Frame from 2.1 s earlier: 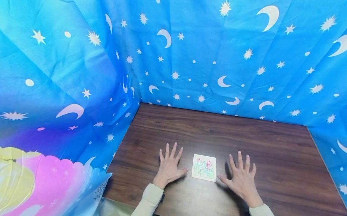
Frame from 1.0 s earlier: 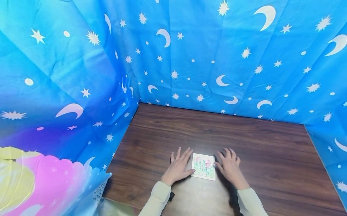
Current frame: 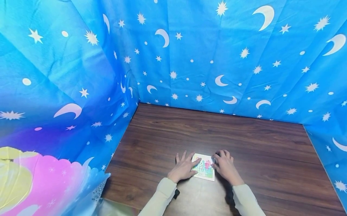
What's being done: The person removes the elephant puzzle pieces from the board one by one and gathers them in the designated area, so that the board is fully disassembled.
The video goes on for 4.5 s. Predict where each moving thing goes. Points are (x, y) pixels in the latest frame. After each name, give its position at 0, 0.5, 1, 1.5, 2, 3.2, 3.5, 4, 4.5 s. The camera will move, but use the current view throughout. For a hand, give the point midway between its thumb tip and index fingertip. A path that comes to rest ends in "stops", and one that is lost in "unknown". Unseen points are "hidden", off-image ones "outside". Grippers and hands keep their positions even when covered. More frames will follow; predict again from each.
pink and white corner puzzle piece: (209, 162) (209, 162) (210, 162) (210, 162) (210, 161) (244, 166) (246, 167) stops
right hand: (214, 161) (214, 161) (215, 160) (215, 159) (216, 160) (248, 166) (250, 167) (241, 163) (216, 161)

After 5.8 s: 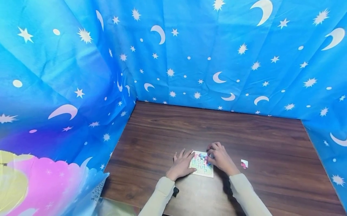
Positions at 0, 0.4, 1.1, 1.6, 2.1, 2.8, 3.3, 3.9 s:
light blue and pink edge puzzle piece: (203, 157) (212, 154) (230, 158) (233, 160) stops
yellow and pink corner puzzle piece: (197, 156) (197, 156) (197, 156) (197, 156) (197, 156) (197, 156) (197, 156) (206, 155)
right hand: (210, 156) (219, 155) (236, 159) (239, 161) (228, 157) (201, 158) (201, 159) (210, 157)

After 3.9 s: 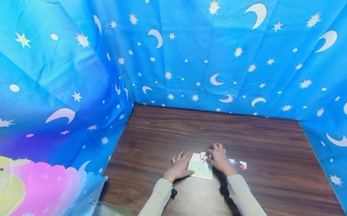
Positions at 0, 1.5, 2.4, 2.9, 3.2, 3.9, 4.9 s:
yellow and pink corner puzzle piece: (204, 157) hidden hidden hidden hidden hidden (217, 157)
pink and teal edge puzzle piece: (207, 167) (207, 167) (206, 165) (206, 165) (206, 165) (205, 165) (222, 161)
left hand: (195, 162) (198, 165) (198, 166) (199, 166) (202, 167) stops
right hand: (208, 158) (211, 166) (212, 165) (212, 165) (212, 165) (212, 165) (230, 160)

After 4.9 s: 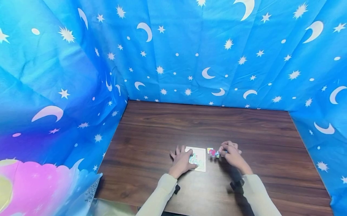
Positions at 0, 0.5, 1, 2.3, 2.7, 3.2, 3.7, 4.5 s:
pink and teal edge puzzle piece: (215, 154) (234, 161) (236, 166) stops
light blue center puzzle piece: (195, 159) (195, 159) (195, 159) (195, 159) (195, 159) (195, 159) (194, 159) (207, 158)
left hand: (197, 161) (195, 162) (192, 161) (192, 160) (192, 159) (190, 161) stops
right hand: (222, 152) (241, 161) (242, 165) (201, 160) (197, 161) (198, 161) (198, 160) (212, 160)

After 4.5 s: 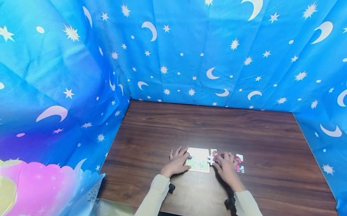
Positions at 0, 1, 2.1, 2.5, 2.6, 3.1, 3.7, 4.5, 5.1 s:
light blue center puzzle piece: (211, 160) (227, 166) stops
blue-green edge puzzle piece: (192, 160) (192, 160) (192, 160) (192, 160) (192, 160) (192, 159) (203, 160) (215, 163) (215, 163)
right hand: (216, 161) (232, 168) (200, 158) (197, 159) (197, 159) (197, 158) (210, 159) (221, 163) (211, 165)

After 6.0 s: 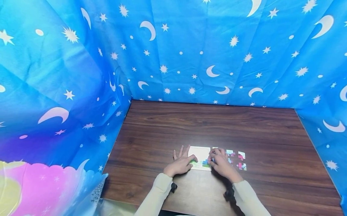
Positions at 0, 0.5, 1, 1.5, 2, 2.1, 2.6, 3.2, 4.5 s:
green and blue corner puzzle piece: (206, 164) (216, 167) (235, 172) (243, 177) (245, 179) (244, 179) (244, 179) (244, 179) hidden
green and blue edge puzzle piece: (199, 164) (199, 164) (199, 164) (199, 164) (199, 164) (199, 164) (199, 164) (199, 164) (218, 168)
left hand: (197, 164) (197, 164) (197, 163) (197, 164) (197, 163) (197, 162) (196, 157) stops
right hand: (211, 163) (221, 163) (240, 168) (247, 174) (246, 172) (243, 170) (215, 163) (205, 165) (226, 170)

